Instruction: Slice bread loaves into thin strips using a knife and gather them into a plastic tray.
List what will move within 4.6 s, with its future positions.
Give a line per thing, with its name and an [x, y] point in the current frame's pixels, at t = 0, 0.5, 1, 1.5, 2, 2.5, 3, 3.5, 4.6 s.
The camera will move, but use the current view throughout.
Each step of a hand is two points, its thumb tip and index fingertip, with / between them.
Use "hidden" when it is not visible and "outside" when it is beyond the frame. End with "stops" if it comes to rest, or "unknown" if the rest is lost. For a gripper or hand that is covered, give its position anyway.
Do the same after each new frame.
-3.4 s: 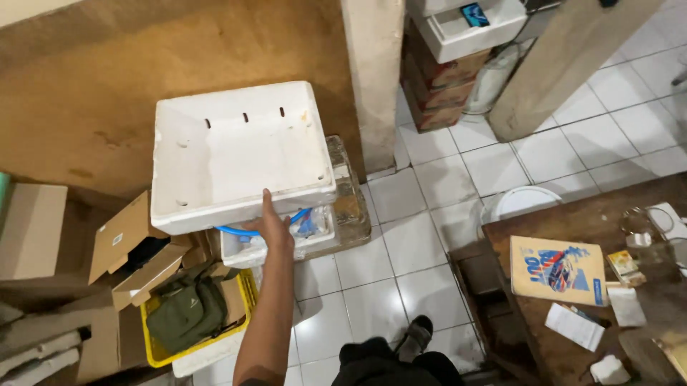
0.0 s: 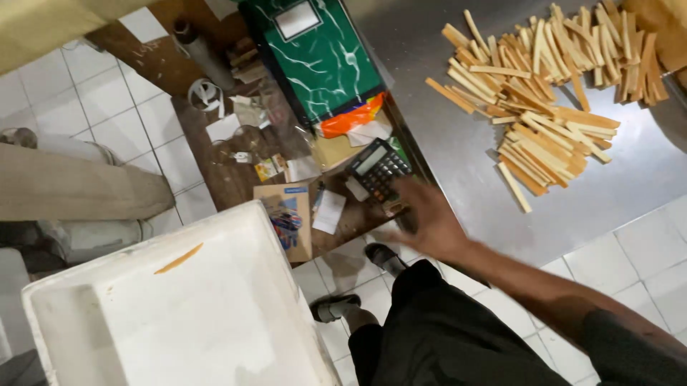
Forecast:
white foam tray: hidden hidden [461, 342] [506, 329] [509, 328] [519, 316] [528, 304] [541, 321] [546, 312]
bunch of bread strips: [550, 145] [513, 122] [493, 155] [564, 229] [645, 309] [645, 309] [645, 309] [645, 309] hidden
bunch of bread strips: [505, 64] [505, 64] [505, 64] [505, 64] [505, 64] [461, 84] [441, 119] [554, 236] [563, 287]
right hand: [384, 237]/[398, 185] [471, 159]/[491, 91] [471, 184]/[453, 134] [532, 251]/[490, 215] [566, 283]/[536, 255] [419, 70]/[422, 29] [405, 147]/[380, 95] [566, 317]/[509, 310] [526, 185]/[511, 149]

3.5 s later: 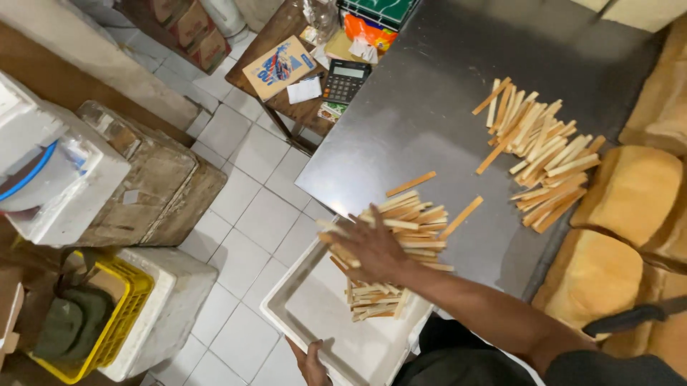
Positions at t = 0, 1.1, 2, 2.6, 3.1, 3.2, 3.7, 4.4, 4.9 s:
white foam tray: [346, 309] [354, 307] [351, 300] [351, 296] [359, 305] [358, 301] [368, 290] [366, 285] [362, 289]
bunch of bread strips: [399, 231] [370, 274] [370, 274] [370, 274] [370, 274] [370, 274] [370, 274] hidden hidden
bunch of bread strips: [528, 123] [528, 123] [528, 123] [528, 123] [508, 115] [507, 112] [447, 175] [347, 278] [347, 278]
left hand: [320, 342]/[290, 327] [323, 340]/[293, 321] [324, 339]/[295, 323] [327, 339]/[296, 319] [333, 336]/[303, 318] [334, 338]/[304, 319] [340, 326]/[309, 314] [337, 326]/[307, 316] [326, 346]/[298, 334]
right hand: [345, 278]/[327, 232] [437, 211]/[459, 180] [494, 187]/[532, 176] [410, 222]/[415, 193] [485, 138]/[490, 91] [480, 129]/[490, 86] [422, 186]/[423, 149] [454, 193]/[474, 169] [363, 313]/[358, 277]

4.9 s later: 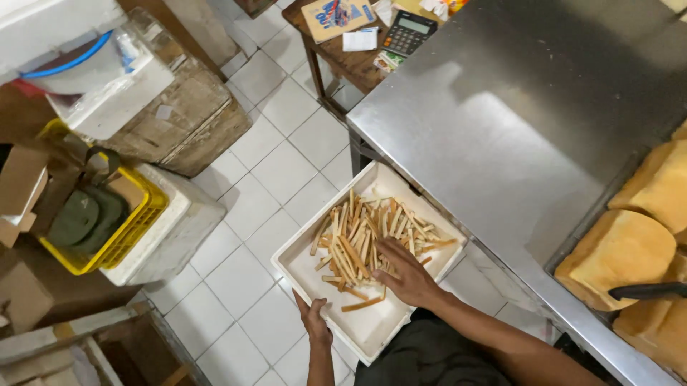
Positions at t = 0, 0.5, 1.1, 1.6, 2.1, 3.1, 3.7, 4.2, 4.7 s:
white foam tray: [368, 261] [281, 276] [277, 141] [312, 25] outside outside [108, 1] outside outside
white foam box with slots: [52, 27] [52, 27] [52, 27] [52, 27] [52, 27] [52, 27] [52, 27] [52, 27] [248, 83]
left hand: [322, 302]/[297, 285] [245, 347]/[234, 328] [224, 228]/[242, 215] [253, 122]/[265, 113] [213, 60]/[211, 60] [153, 26]/[138, 65] [150, 32]/[133, 63] outside/[157, 17] outside/[192, 45]
right hand: [373, 276]/[375, 243] [365, 257]/[383, 226] [331, 174]/[355, 142] [375, 54]/[392, 31] outside outside outside outside outside

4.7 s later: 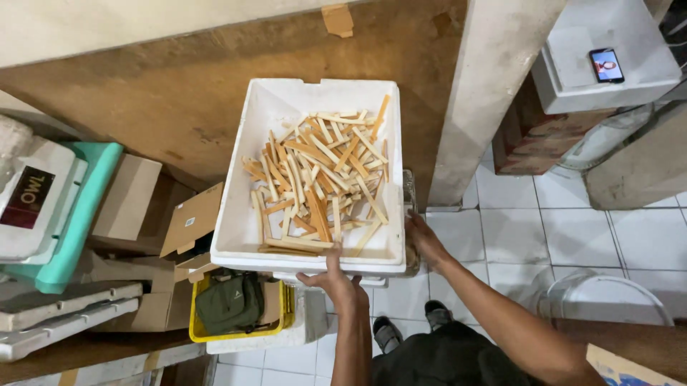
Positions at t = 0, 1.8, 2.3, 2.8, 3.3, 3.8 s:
white foam tray: [311, 174] [311, 233] [253, 232] [169, 231] hidden hidden
white foam box with slots: [333, 269] hidden [537, 272] [493, 206] [455, 145] [409, 134]
left hand: [332, 246]/[297, 274] [219, 255]/[233, 245] unknown

